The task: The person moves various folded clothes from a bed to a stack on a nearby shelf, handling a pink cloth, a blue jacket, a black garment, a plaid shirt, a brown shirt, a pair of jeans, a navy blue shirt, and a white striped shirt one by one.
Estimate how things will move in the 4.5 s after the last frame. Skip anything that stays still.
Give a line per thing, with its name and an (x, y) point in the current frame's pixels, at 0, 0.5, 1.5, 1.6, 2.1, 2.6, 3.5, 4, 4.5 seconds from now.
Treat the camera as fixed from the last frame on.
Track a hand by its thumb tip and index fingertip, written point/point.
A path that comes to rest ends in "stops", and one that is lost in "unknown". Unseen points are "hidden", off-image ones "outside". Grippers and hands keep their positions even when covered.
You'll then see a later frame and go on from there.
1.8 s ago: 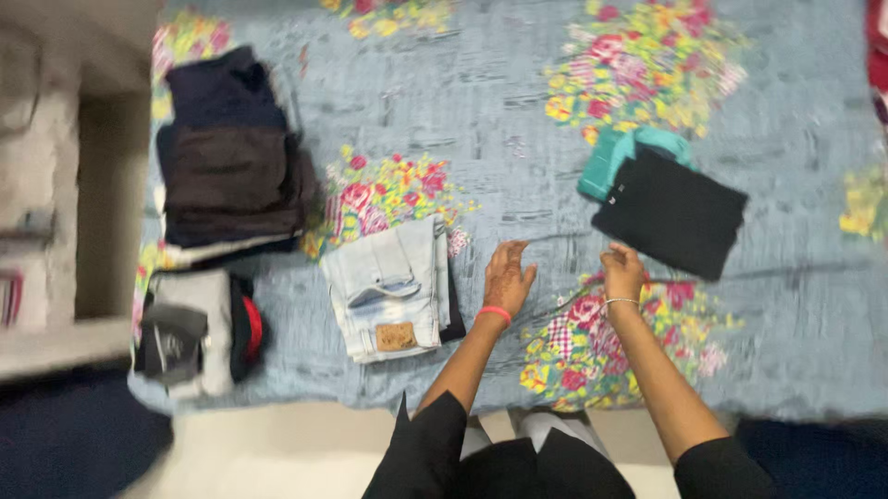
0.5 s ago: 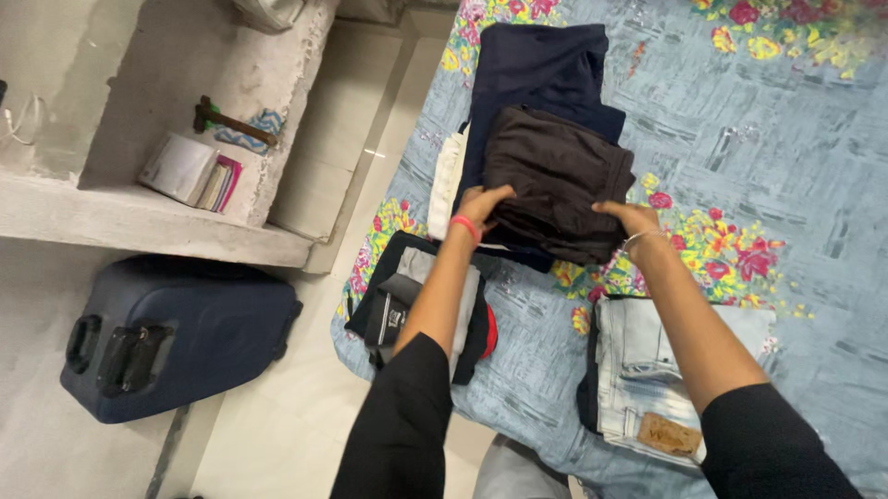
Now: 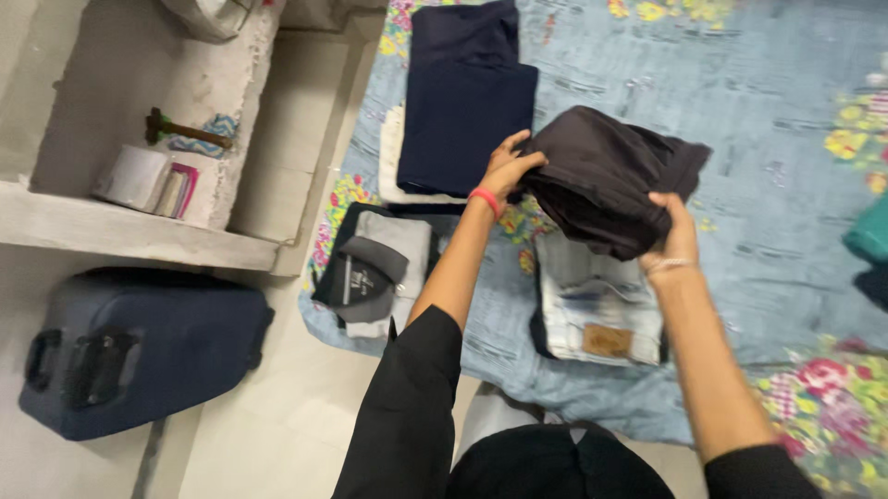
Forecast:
dark brown folded garment: (610, 177) (625, 283) (606, 278) (606, 278) (606, 278) (606, 278) hidden hidden hidden
navy blue folded garment: (465, 128) (465, 128) (465, 128) (459, 126) (463, 102) (589, 105) (623, 296) (618, 289) (616, 291)
left hand: (545, 159)/(527, 132) (577, 283)/(571, 249) (437, 184)/(402, 193) (430, 179)/(410, 181) (448, 137)/(445, 129) (550, 122)/(545, 106) (562, 337)/(535, 303) (584, 279)/(572, 247) (553, 266)/(518, 273)
right hand: (651, 195)/(640, 185) (594, 317)/(592, 314) (492, 225)/(494, 201) (465, 214)/(476, 197) (514, 145)/(508, 152) (633, 118)/(637, 105) (649, 344)/(714, 375) (607, 286)/(630, 256) (657, 284)/(660, 287)

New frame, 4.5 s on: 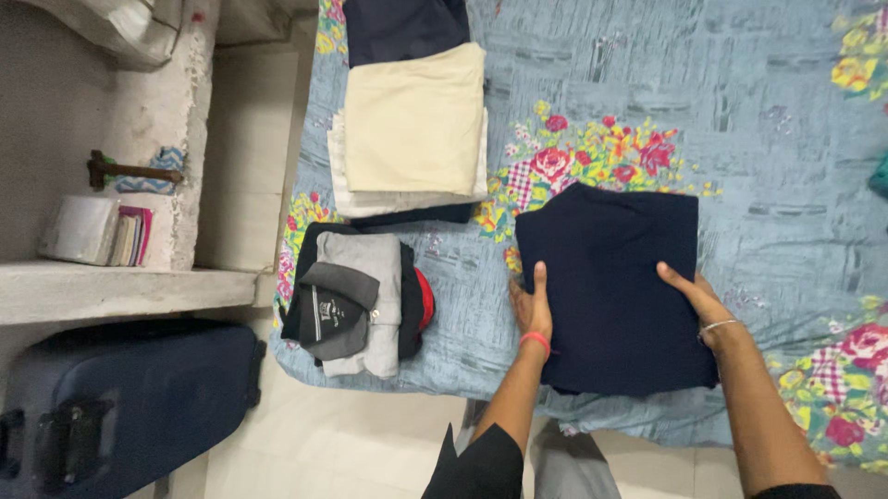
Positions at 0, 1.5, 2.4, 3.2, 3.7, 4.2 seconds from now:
navy blue folded garment: (615, 288) outside outside outside outside outside
left hand: (540, 264)/(504, 276) outside outside outside outside unknown
right hand: (660, 269)/(663, 269) outside outside outside outside outside

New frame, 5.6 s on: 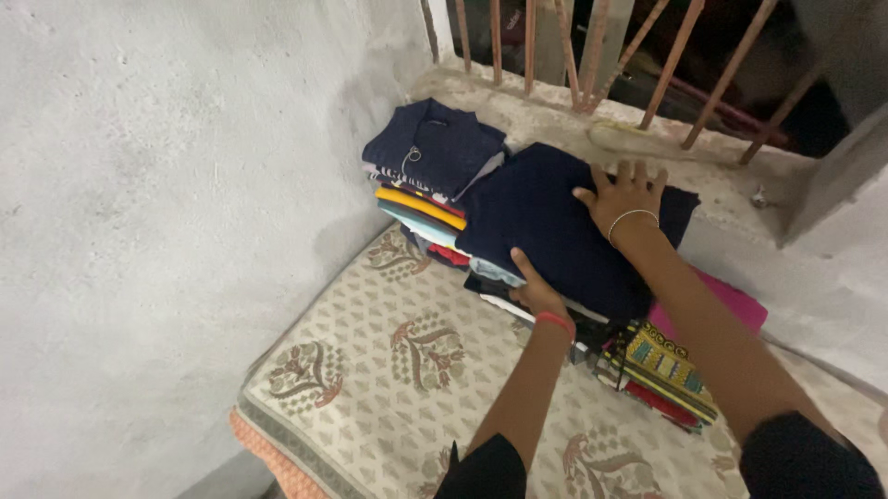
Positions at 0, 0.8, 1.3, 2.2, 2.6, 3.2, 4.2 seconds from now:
light blue folded jeans: (494, 272) hidden hidden (524, 279) (524, 279) (524, 279) hidden
left hand: (514, 252)/(518, 289) (492, 221)/(462, 238) (560, 209)/(537, 182) (552, 377)/(534, 318) outside/(515, 472) outside outside
right hand: (577, 188)/(596, 163) (539, 236)/(562, 200) (574, 228)/(617, 192) (535, 339)/(568, 291) outside/(528, 459) outside outside

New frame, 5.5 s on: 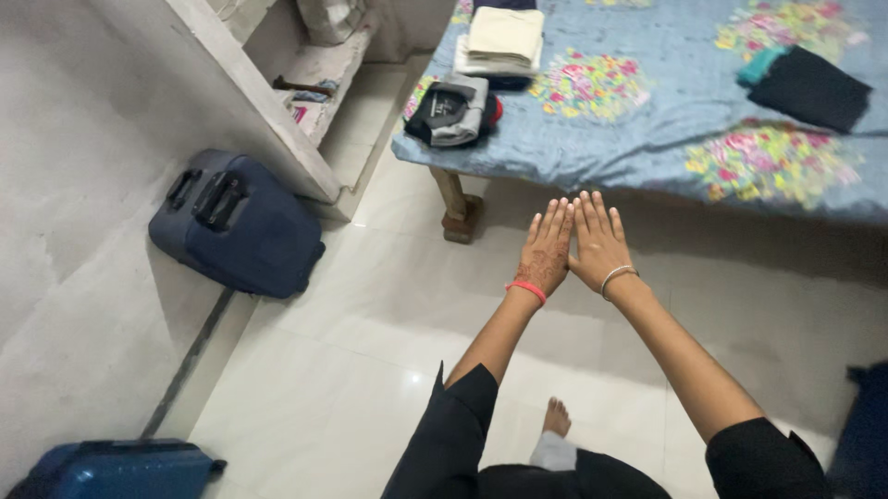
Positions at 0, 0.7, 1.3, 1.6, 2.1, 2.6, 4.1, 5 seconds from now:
cream folded trousers: (505, 33) (505, 33) (505, 33) (505, 33) (515, 30) (606, 65) (609, 77) (609, 77)
white striped collared shirt: (488, 65) (488, 65) (488, 65) (488, 65) (488, 65) (488, 65) (508, 82) (614, 14)
left hand: (558, 249)/(570, 205) (531, 129)/(529, 85) (506, 78)/(494, 60) (480, 76)/(464, 87) (488, 47)/(483, 55) (570, 96)/(560, 101) (472, 94)/(465, 99) (562, 15)/(559, 19)
right hand: (565, 250)/(578, 200) (533, 125)/(536, 80) (547, 66)/(551, 65) (541, 72)/(544, 76) (539, 47)/(548, 50) (632, 79)/(643, 68) (545, 88)/(551, 91) (648, 1)/(651, 4)

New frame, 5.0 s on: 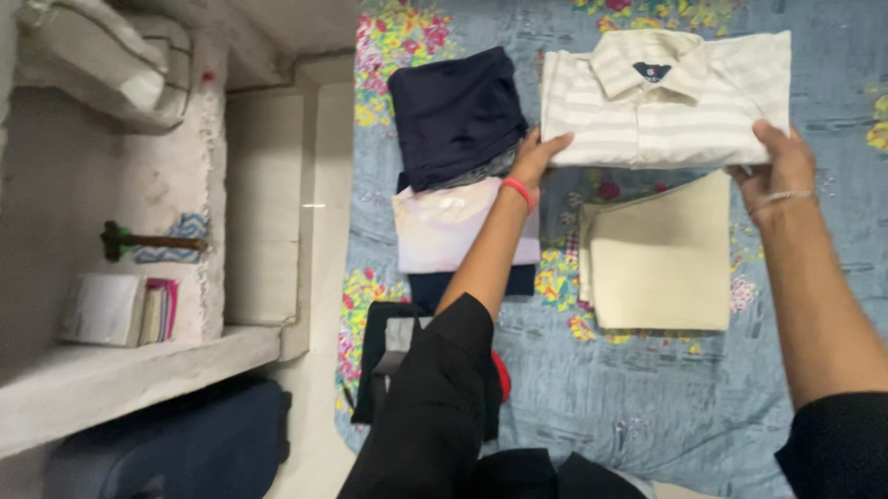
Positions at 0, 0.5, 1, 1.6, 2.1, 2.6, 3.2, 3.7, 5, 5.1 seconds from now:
pastel pink and lilac T-shirt: (451, 227) (451, 227) (462, 218) (463, 219) (548, 249) outside outside outside hidden hidden
left hand: (568, 140)/(557, 124) (489, 266)/(497, 243) (479, 250)/(482, 235) (428, 249)/(433, 247) (474, 249)/(482, 231) (782, 390)/(805, 369) outside outside unknown
right hand: (757, 132)/(755, 120) (526, 259)/(539, 254) (513, 224)/(520, 229) (504, 231)/(502, 234) (607, 272)/(601, 268) outside outside outside outside outside

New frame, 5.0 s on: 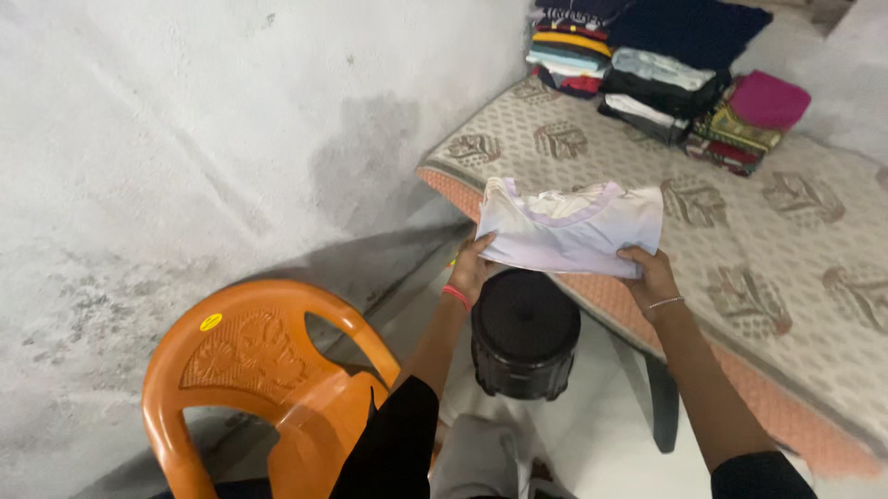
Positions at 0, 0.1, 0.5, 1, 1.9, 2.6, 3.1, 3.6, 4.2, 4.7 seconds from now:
pastel pink and lilac T-shirt: (569, 230) (572, 211) (587, 115) outside outside outside outside outside hidden hidden
left hand: (491, 234)/(495, 223) (497, 214)/(499, 200) (513, 114)/(513, 107) outside outside (635, 89)/(658, 50) (719, 247)/(762, 213) (839, 493)/outside outside outside
right hand: (625, 251)/(622, 247) (628, 231)/(626, 225) (628, 134)/(629, 124) (625, 10)/(628, 9) (611, 2)/outside (633, 97)/(667, 69) (718, 242)/(779, 222) (826, 481)/outside outside outside

